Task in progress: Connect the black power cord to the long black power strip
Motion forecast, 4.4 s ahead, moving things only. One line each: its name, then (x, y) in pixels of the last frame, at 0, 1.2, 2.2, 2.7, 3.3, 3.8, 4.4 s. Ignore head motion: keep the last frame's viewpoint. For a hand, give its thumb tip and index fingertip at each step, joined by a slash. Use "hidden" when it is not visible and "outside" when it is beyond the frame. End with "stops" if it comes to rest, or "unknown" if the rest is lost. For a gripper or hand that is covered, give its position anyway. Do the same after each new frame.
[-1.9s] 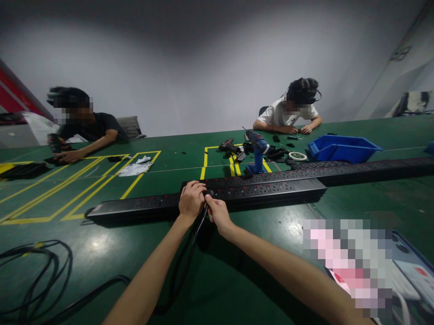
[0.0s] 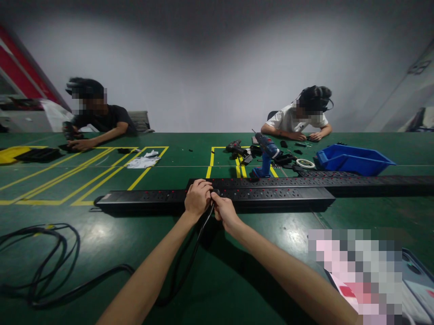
black power cord with plug: (201, 233) (203, 229) (202, 229) (213, 234) (206, 254) stops
left hand: (209, 190)/(214, 189) (210, 190)/(215, 188) (210, 190)/(214, 187) (205, 189)/(213, 191) (205, 192)/(209, 185) (195, 208)/(198, 178) (192, 208)/(195, 180)
right hand: (213, 192)/(217, 204) (212, 193)/(217, 204) (210, 187)/(215, 200) (213, 201)/(211, 218) (201, 225)/(206, 226) (220, 208)/(219, 194) (224, 207)/(218, 195)

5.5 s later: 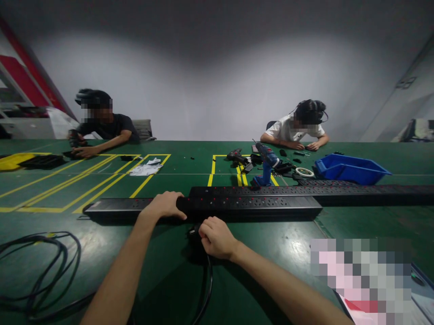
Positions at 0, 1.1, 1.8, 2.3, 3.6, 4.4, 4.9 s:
black power cord with plug: (210, 262) (209, 259) (209, 241) (210, 235) (206, 238) (205, 238) (207, 234)
long black power strip: (207, 205) (217, 204) stops
left hand: (186, 217)/(186, 198) (191, 236)/(202, 218) (201, 214)/(210, 209) (218, 206)/(220, 196) (220, 207)/(220, 195) (220, 206)/(220, 195) (216, 206)/(220, 195)
right hand: (206, 235)/(203, 236) (214, 227)/(213, 226) (212, 226)/(211, 227) (212, 225)/(211, 225) (212, 226)/(210, 226) (219, 224)/(218, 228) (219, 208)/(217, 208)

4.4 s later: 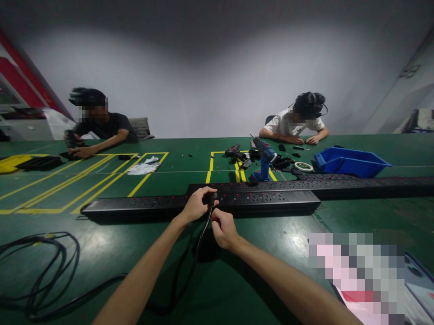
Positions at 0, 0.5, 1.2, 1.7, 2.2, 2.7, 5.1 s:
left hand: (217, 202)/(217, 192) (213, 203)/(217, 191) (211, 202)/(210, 180) unknown
right hand: (215, 221)/(215, 224) (216, 204)/(213, 205) (204, 180)/(205, 172) (204, 184)/(206, 181) stops

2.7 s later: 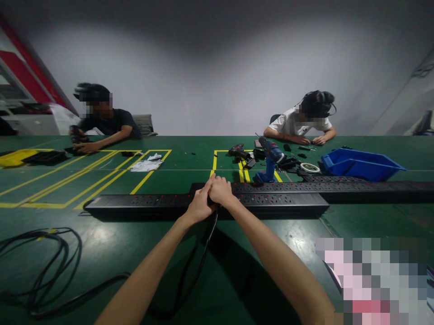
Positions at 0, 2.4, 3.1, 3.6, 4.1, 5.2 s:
left hand: (217, 204)/(216, 176) (236, 184)/(227, 184) (235, 183)/(227, 183) (235, 179)/(231, 183) (230, 176)/(229, 179) (224, 175)/(225, 178)

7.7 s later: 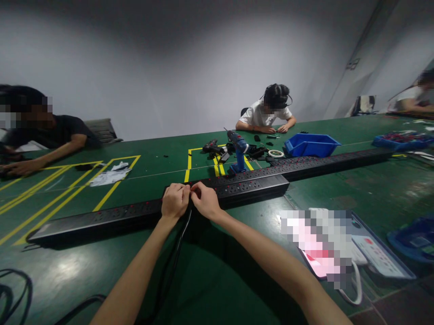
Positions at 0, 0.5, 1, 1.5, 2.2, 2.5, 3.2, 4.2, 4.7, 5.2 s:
left hand: (188, 187)/(190, 191) (162, 180)/(177, 181) (186, 193)/(190, 195) stops
right hand: (193, 191)/(191, 190) (200, 183)/(200, 181) (193, 192)/(194, 190) (194, 203)/(191, 195) (190, 200)/(186, 208) (189, 196)/(189, 206) stops

